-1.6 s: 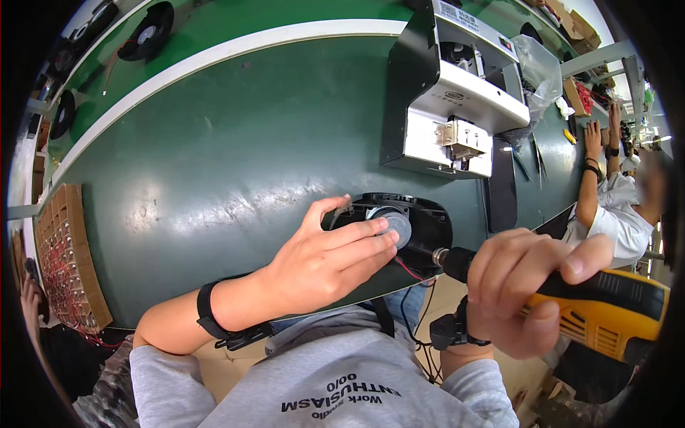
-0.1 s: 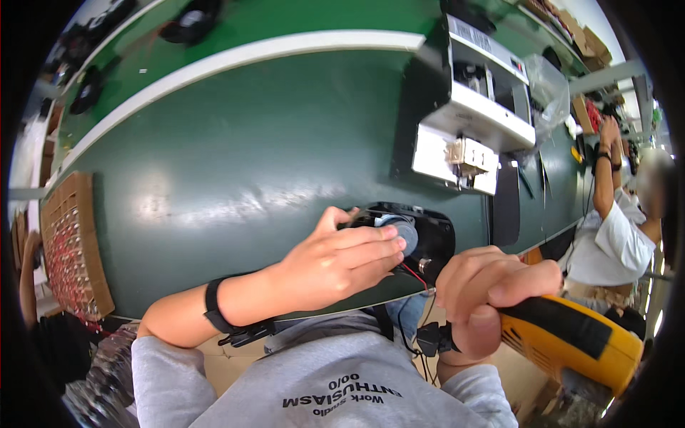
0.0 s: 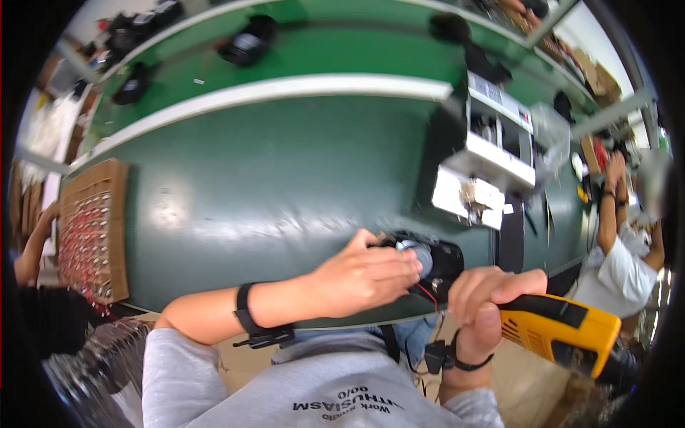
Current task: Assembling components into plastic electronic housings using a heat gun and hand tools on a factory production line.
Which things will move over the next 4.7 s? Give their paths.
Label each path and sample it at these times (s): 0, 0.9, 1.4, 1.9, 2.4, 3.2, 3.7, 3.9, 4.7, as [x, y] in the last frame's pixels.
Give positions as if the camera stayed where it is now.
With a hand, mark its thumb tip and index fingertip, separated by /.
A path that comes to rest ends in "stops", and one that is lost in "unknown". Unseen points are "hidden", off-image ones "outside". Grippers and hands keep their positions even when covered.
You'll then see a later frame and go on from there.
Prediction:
yellow and black electric screwdriver: [541, 324] [483, 101] [498, 81] [456, 102] [485, 115] [467, 98] [499, 109] [545, 136] [559, 126]
black plastic speaker housing: [417, 265] [353, 37] [438, 58] stops
black plastic speaker housing: [248, 43] [248, 43] [264, 37] [276, 33] [286, 29] [306, 188] [367, 246] [374, 261] [378, 262]
left hand: [401, 292]/[418, 277] [328, 48]/[322, 39] [309, 27]/[284, 14] [263, 51]/[242, 37] [272, 43]/[246, 34] [275, 207]/[259, 150] [323, 262]/[316, 192] [345, 288]/[341, 226] [344, 291]/[352, 220]
right hand: [482, 315]/[510, 286] [426, 193]/[430, 173] [427, 198]/[427, 198] [417, 205]/[419, 198] [428, 205]/[423, 188] [417, 198]/[421, 190] [423, 206]/[444, 173] [439, 236]/[474, 207] [394, 283]/[403, 265]

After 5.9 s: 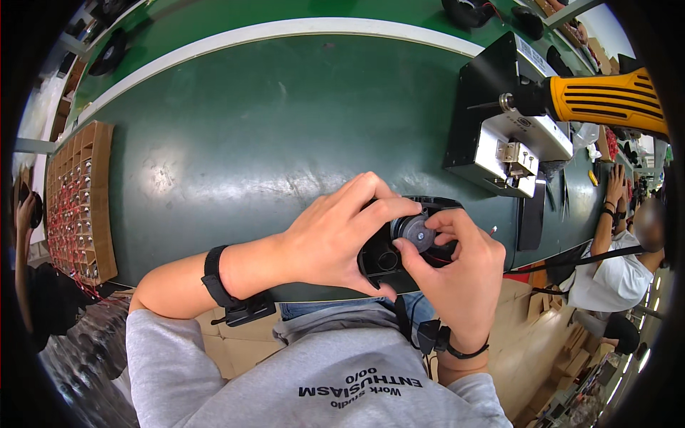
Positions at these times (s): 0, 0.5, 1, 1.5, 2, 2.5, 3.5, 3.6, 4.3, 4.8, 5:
yellow and black electric screwdriver: [594, 100] [594, 100] [594, 100] [594, 100] [594, 100] [594, 100] [562, 277] [562, 277] [577, 262] [575, 69] [575, 69]
left hand: [390, 293]/[415, 204] [391, 289]/[416, 205] [389, 283]/[419, 205] [386, 283]/[414, 230] [390, 279]/[417, 209] [383, 282]/[407, 239] [376, 267]/[403, 238] [376, 267]/[403, 239] [380, 267]/[405, 233] [388, 280]/[419, 210] [389, 280]/[420, 211]
right hand: [407, 242]/[435, 226] [404, 238]/[428, 223] [404, 238]/[429, 223] [407, 239]/[428, 223] [405, 240]/[430, 225] [544, 236]/[566, 199] [521, 261]/[544, 214] [520, 262]/[543, 214] [561, 272]/[601, 178] [406, 242]/[432, 227] [405, 242]/[432, 223]

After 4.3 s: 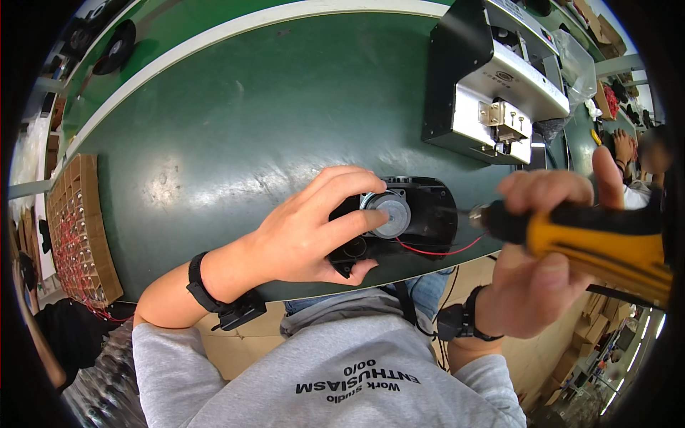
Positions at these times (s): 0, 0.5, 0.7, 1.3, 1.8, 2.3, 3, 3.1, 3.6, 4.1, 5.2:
yellow and black electric screwdriver: [583, 241] [548, 4] [548, 4] [548, 4] [548, 4] [548, 4] [548, 4] [548, 4] [548, 4] [649, 183] [662, 258]
black plastic speaker housing: [394, 219] [390, 222] [390, 221] [390, 222] [391, 222] [391, 224] [391, 223] [392, 223] [398, 222] [387, 217] [427, 212]
left hand: [364, 257]/[383, 219] [374, 270]/[389, 194] [375, 269]/[391, 195] [378, 268]/[391, 194] [377, 269]/[391, 194] [378, 269]/[395, 198] [377, 263]/[395, 195] [377, 263]/[399, 197] [371, 262]/[392, 231] [372, 255]/[387, 230] [410, 241]/[425, 223]
right hand: [559, 262]/[604, 134] [387, 228]/[413, 209] [385, 229]/[411, 205] [387, 229]/[409, 205] [386, 231]/[408, 206] [387, 232]/[410, 207] [387, 229]/[407, 204] [388, 230]/[408, 205] [579, 177]/[585, 131] unknown

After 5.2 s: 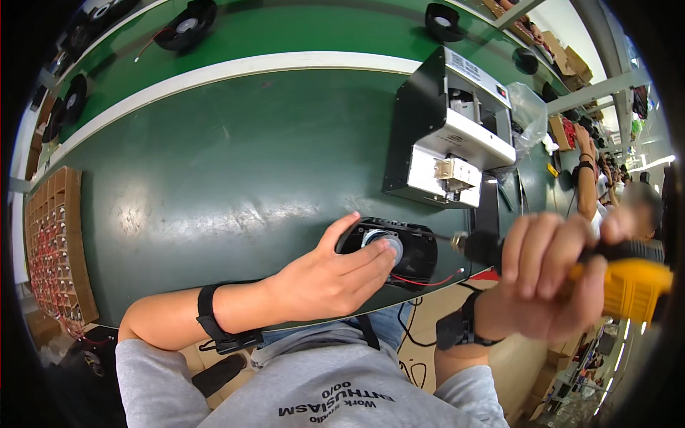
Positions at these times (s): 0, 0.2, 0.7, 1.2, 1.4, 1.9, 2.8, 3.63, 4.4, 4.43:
yellow and black electric screwdriver: [583, 270] [542, 286] [524, 275] [519, 277] [516, 282] [524, 261] [590, 188] [538, 289] [509, 291] [509, 291]
black plastic speaker housing: [385, 253] [385, 252] [387, 255] [387, 255] [388, 256] [383, 244] [373, 239] [374, 240] stops
left hand: [371, 278]/[383, 263] [368, 277]/[381, 264] [371, 283]/[380, 266] [370, 285]/[378, 269] [370, 286]/[377, 273] [367, 284]/[381, 263] [355, 274]/[377, 251] stops
right hand: [600, 270]/[611, 210] [534, 316]/[562, 250] [504, 279]/[519, 221] [489, 281]/[510, 226] [473, 292]/[509, 234] [436, 249]/[479, 215] [561, 154]/[574, 144] [521, 295]/[536, 240] [505, 303]/[525, 253] [505, 303]/[525, 254]

